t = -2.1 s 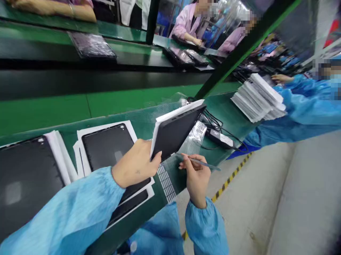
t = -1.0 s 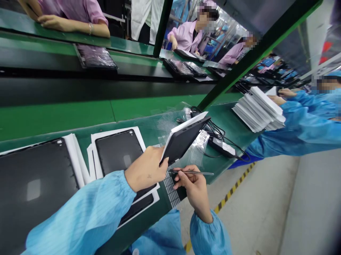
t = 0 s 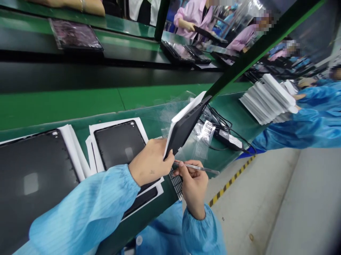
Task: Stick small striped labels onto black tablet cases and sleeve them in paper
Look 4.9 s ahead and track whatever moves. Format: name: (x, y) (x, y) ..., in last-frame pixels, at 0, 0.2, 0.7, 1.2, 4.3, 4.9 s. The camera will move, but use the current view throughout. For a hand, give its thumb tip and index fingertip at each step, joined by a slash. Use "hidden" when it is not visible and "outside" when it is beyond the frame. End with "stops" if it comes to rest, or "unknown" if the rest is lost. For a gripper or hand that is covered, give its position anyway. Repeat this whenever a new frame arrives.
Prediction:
metal tweezers: (196, 167) (197, 167) (197, 168) (197, 170) (211, 167) (209, 167)
black tablet case with white paper: (185, 125) (188, 125) (188, 125) (187, 124) (120, 150) (120, 150)
black tablet case with white paper: (33, 184) (33, 184) (33, 184) (33, 184) (162, 118) (191, 137)
left hand: (171, 151)/(171, 158) (173, 151)/(171, 158) (172, 150)/(171, 157) (172, 151)/(171, 158) (163, 144)/(153, 142) (182, 160)/(176, 165)
right hand: (181, 162)/(185, 165) (182, 162)/(186, 165) (181, 162)/(186, 165) (180, 163)/(186, 166) (200, 168)/(198, 168) (195, 167)/(194, 171)

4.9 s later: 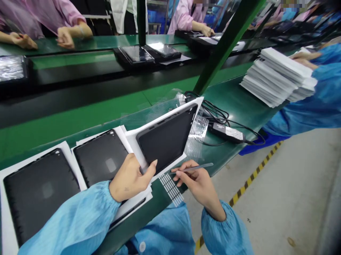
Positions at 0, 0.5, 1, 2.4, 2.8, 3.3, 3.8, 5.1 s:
metal tweezers: (193, 168) (192, 170) (190, 169) (201, 163) (201, 165) (200, 166) (191, 175) (196, 171)
black tablet case with white paper: (166, 140) (170, 139) (173, 138) (167, 139) (167, 139) (167, 140) (170, 140) (179, 126)
right hand: (177, 170)/(178, 174) (176, 173)/(180, 175) (175, 172)/(179, 173) (185, 155)/(190, 160) (186, 160)/(190, 162) (184, 159)/(188, 162) (177, 173)/(184, 174) (168, 173)/(176, 175)

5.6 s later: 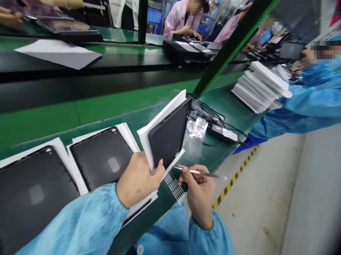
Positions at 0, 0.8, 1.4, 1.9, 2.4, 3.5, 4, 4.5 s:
metal tweezers: (201, 173) (195, 178) (194, 182) (204, 182) (205, 178) (162, 145) (161, 158) (189, 166)
black tablet case with white paper: (168, 136) (172, 134) (172, 135) (159, 132) (84, 173) stops
black tablet case with white paper: (33, 197) (33, 197) (33, 197) (33, 197) (33, 197) (33, 197) outside (90, 132)
left hand: (163, 160)/(163, 167) (163, 162)/(165, 164) (162, 162)/(166, 161) (156, 154)/(150, 165) (22, 204)/(18, 207) outside outside (109, 149)/(103, 135)
right hand: (186, 168)/(192, 170) (177, 173)/(182, 176) (175, 177)/(178, 179) (184, 173)/(190, 175) (186, 171)/(189, 172) (146, 146)/(148, 146) (145, 161)/(148, 161) (175, 165)/(174, 165)

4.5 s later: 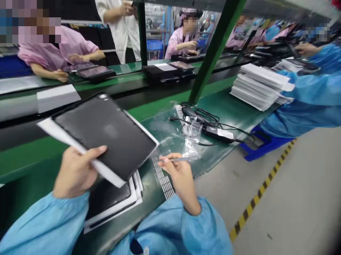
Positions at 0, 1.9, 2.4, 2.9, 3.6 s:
metal tweezers: (176, 160) (188, 162) (186, 159) (184, 161) (184, 161)
black tablet case with white paper: (106, 136) (152, 139) (154, 145) stops
left hand: (115, 145)/(112, 138) (147, 156)/(130, 167) (137, 167)/(151, 168) (137, 165)/(147, 163) (135, 167)/(147, 162)
right hand: (164, 159)/(165, 160) (176, 162)/(179, 163) (174, 156)/(178, 159) (171, 157)/(176, 160) (171, 157)/(175, 161)

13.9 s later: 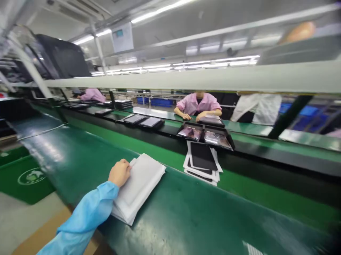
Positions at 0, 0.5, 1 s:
white paper sleeve: (140, 183) (140, 183) (191, 237)
left hand: (137, 170)/(133, 171) (131, 175)/(128, 175) (155, 199)/(157, 206)

